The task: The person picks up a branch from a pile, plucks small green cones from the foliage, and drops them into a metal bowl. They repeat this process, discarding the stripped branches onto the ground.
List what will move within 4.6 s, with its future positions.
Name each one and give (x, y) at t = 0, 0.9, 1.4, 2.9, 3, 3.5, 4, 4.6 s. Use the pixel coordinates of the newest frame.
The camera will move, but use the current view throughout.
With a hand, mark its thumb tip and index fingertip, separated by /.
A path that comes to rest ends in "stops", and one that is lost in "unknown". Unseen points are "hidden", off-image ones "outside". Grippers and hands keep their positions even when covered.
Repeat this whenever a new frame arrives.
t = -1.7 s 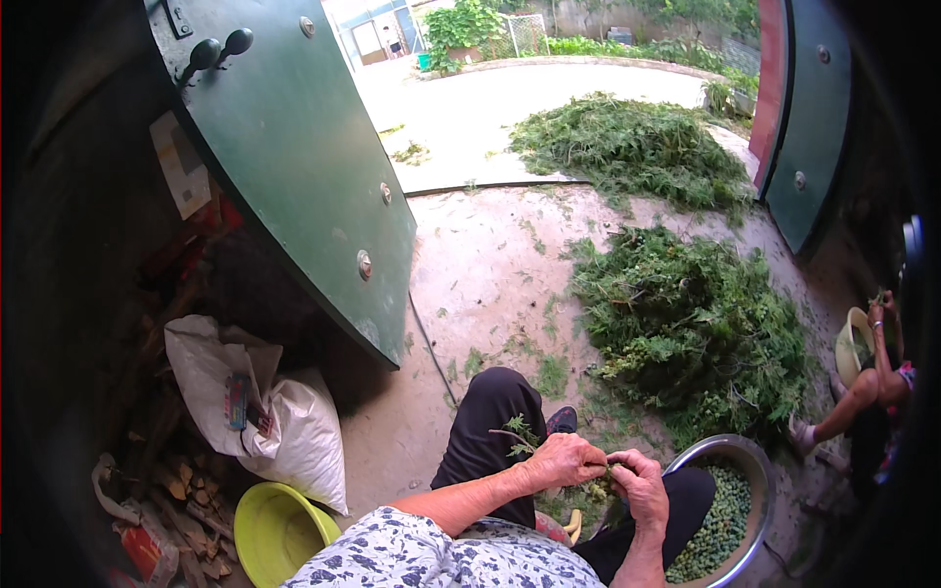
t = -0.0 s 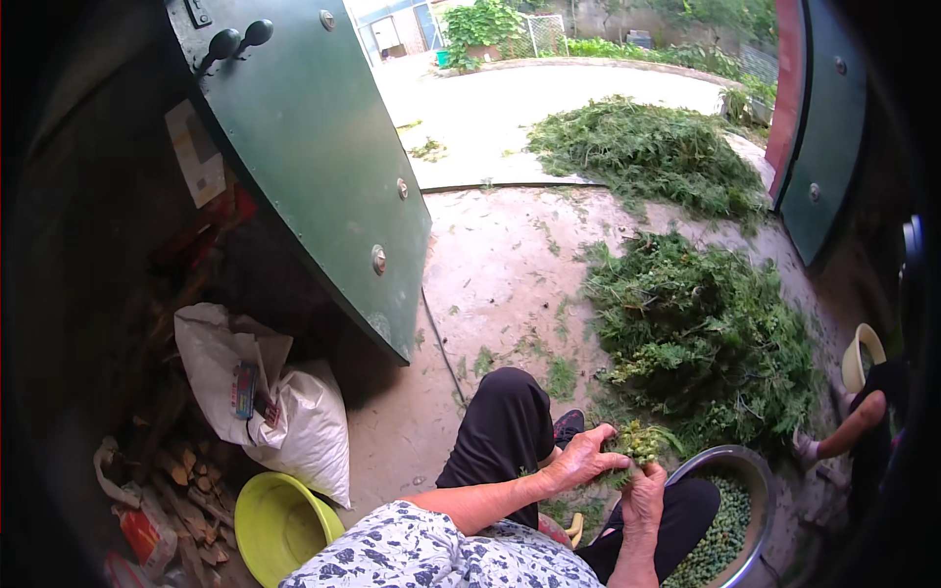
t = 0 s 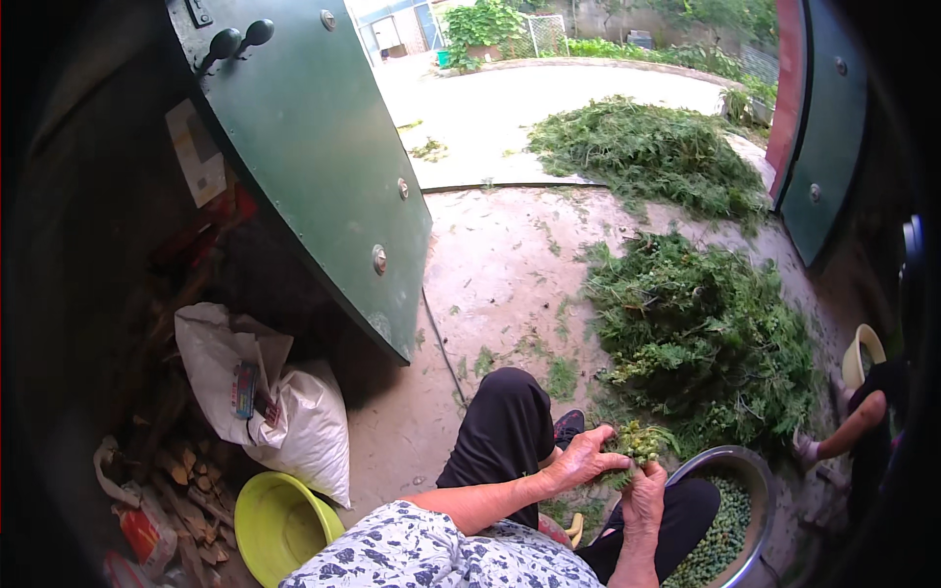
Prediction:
left hand: (628, 457)/(625, 446) (615, 460)/(611, 463) (618, 455)/(620, 455) (619, 455)/(626, 444) (621, 453)/(626, 445) (630, 461)/(632, 456) (633, 473)/(634, 468) (629, 461)/(627, 459)
right hand: (631, 458)/(630, 454) (623, 458)/(624, 445) (638, 460)/(637, 449) (744, 495)/(755, 483) (752, 511)/(764, 500) (671, 478)/(681, 469) (635, 471)/(642, 463) (678, 473)/(677, 465)

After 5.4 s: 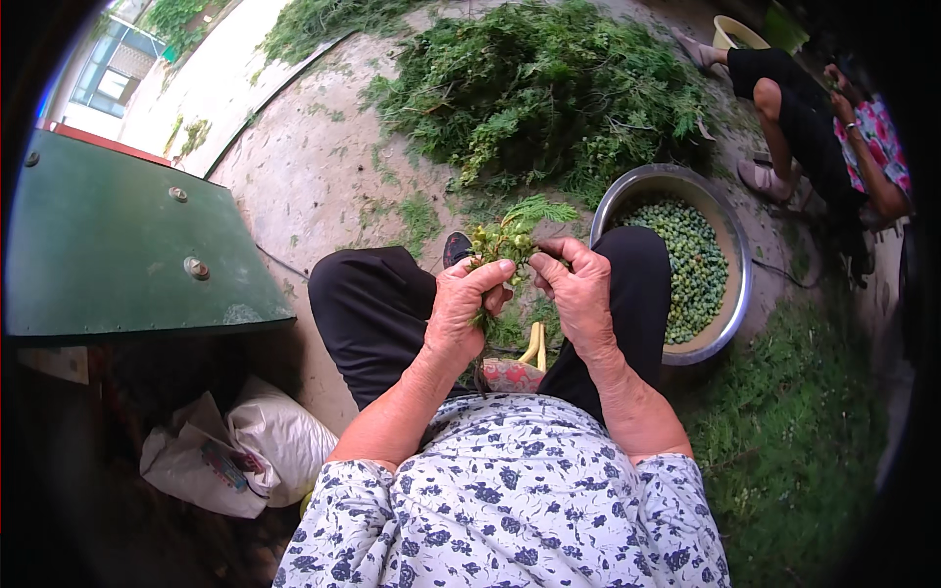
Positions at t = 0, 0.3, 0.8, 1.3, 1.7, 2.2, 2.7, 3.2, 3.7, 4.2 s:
left hand: (508, 264)/(500, 269) (510, 265)/(500, 269) (505, 263)/(504, 271) (506, 264)/(499, 263) (506, 264)/(499, 264) (508, 266)/(501, 272) (508, 261)/(501, 267) (507, 258)/(503, 264) (494, 247)/(494, 257) (497, 247)/(500, 256)
right hand: (534, 257)/(533, 251) (544, 245)/(543, 242) (533, 256)/(523, 247) (525, 259)/(524, 249) (521, 267)/(515, 257) (524, 264)/(527, 266) (531, 259)/(535, 252) (526, 262)/(524, 256) (524, 258)/(518, 260) (553, 255)/(539, 260)

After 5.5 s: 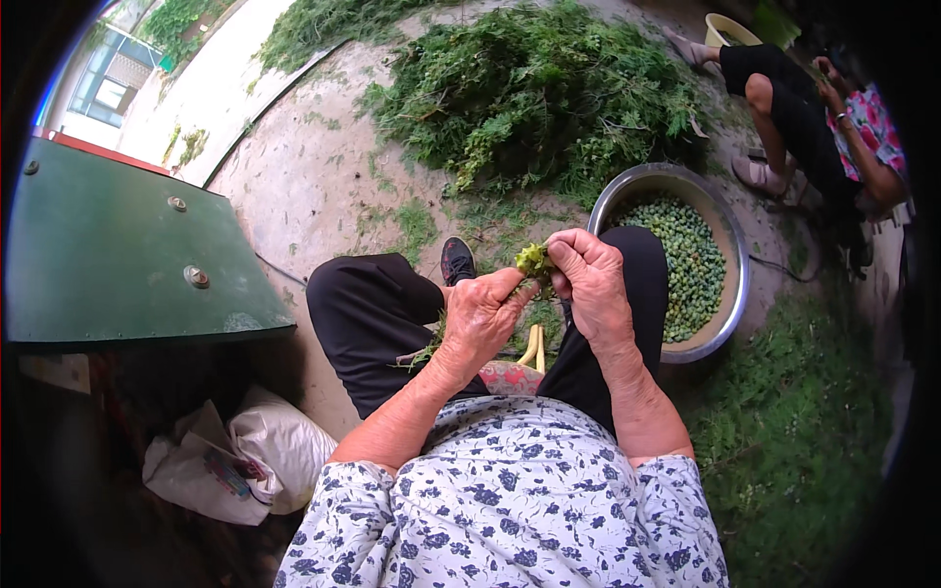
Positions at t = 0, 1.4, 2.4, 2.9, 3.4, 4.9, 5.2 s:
cypress branch with green cones: (526, 268) (479, 294) (494, 284) (508, 262) (511, 248) (505, 245) (519, 250)
left hand: (534, 286)/(513, 293) (514, 298)/(507, 291) (505, 295)/(511, 267) (504, 278)/(499, 260) (497, 250)/(498, 249) (508, 243)/(516, 241) (520, 250)/(522, 253)
right hand: (550, 246)/(545, 249) (520, 284)/(520, 267) (526, 283)/(522, 260) (663, 218)/(671, 205) (714, 247)/(714, 238) (544, 244)/(549, 227) (529, 253)/(528, 220)

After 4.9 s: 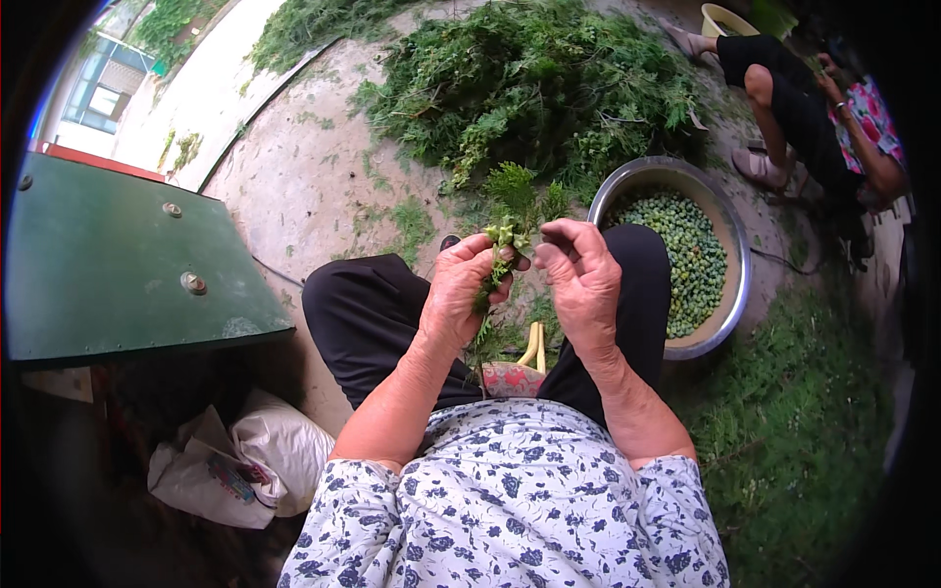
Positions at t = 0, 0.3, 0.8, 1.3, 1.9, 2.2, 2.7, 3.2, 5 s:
cypress branch with green cones: (503, 247) (517, 252) (522, 252) (522, 260) (524, 270) (522, 273) (527, 265) (523, 262) (405, 240)
left hand: (506, 245)/(513, 243) (519, 252)/(521, 255) (516, 260)/(520, 260) (518, 272)/(520, 268) (521, 278)/(523, 276) (522, 278)/(522, 276) (522, 270)/(524, 272) (517, 270)/(515, 275) (363, 202)/(384, 195)
right hand: (543, 246)/(548, 229) (527, 255)/(525, 222) (548, 240)/(534, 227) (533, 257)/(530, 239) (539, 253)/(533, 255) (545, 250)/(537, 261) (551, 252)/(543, 254) (560, 247)/(554, 239) (740, 240)/(738, 227)

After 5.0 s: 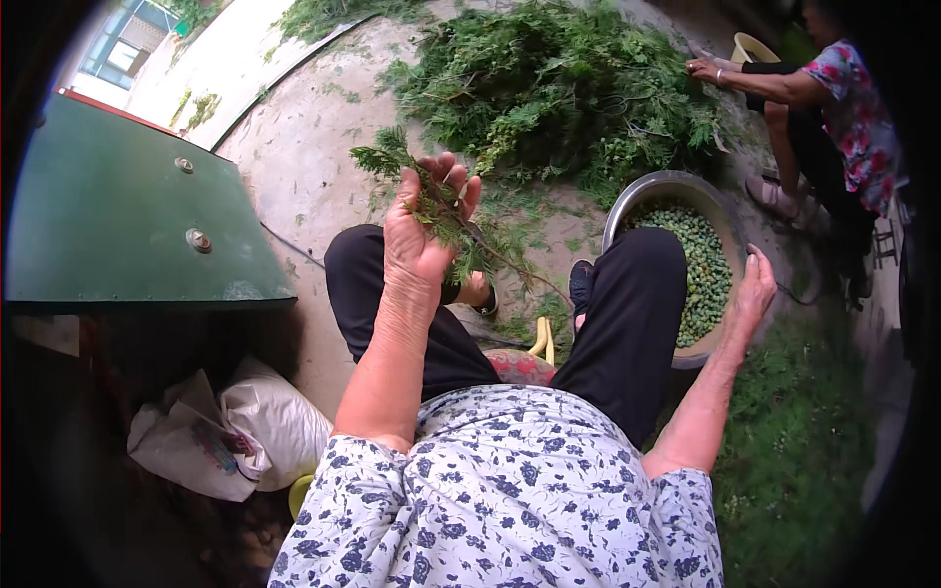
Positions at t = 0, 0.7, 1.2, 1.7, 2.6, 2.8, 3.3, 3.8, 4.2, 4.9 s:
cypress branch with green cones: (441, 213) (457, 130) hidden hidden hidden hidden hidden hidden hidden hidden
small cypress sprig: hidden hidden hidden hidden (558, 143) (559, 142) (560, 135) (498, 75) (449, 90) (472, 78)
left hand: (403, 169)/(426, 166) (286, 137)/(295, 128) (488, 102)/(496, 110) (386, 66)/(388, 66) (397, 67)/(403, 67) (401, 67)/(409, 66) (400, 69)/(405, 69) (429, 78)/(434, 81) (434, 72)/(436, 69) (461, 58)/(462, 65)
right hand: (752, 256)/(751, 244) (593, 185)/(584, 181) (558, 267)/(560, 268) (476, 9)/(478, 3) (562, 147)/(553, 127) (564, 140)/(564, 139) (548, 106)/(564, 115) (510, 50)/(510, 67) (462, 101)/(462, 98) (471, 66)/(475, 62)

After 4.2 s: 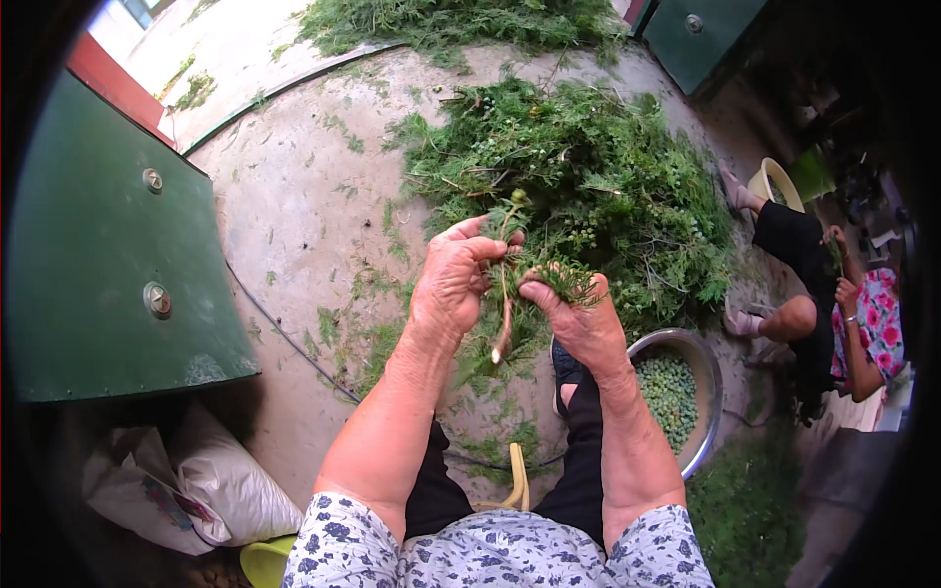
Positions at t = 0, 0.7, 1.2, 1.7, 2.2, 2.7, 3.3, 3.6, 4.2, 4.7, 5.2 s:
small cypress sprig: (513, 262) (553, 272) (510, 309) (573, 303) hidden hidden hidden hidden hidden hidden hidden
large forked cypress branch with cones: (529, 258) (529, 258) (529, 258) (490, 248) (510, 208) (496, 198) (534, 197) (530, 192) (515, 202) (529, 209) (517, 203)
left hand: (503, 234)/(502, 220) (551, 244)/(548, 252) (511, 209)/(516, 217) (571, 291)/(579, 297) (469, 220)/(476, 225) (528, 240)/(523, 240) (548, 268)/(551, 261) (548, 257)/(544, 246) (509, 239)/(516, 225) (531, 250)/(531, 230) (529, 240)/(544, 238)
right hand: (527, 290)/(527, 282) (559, 258)/(562, 245) (607, 236)/(595, 247) (538, 284)/(519, 309) (535, 275)/(533, 281) (523, 286)/(525, 286) (545, 257)/(563, 244) (617, 233)/(604, 234) (587, 249)/(582, 235) (549, 277)/(551, 254) (599, 242)/(584, 238)

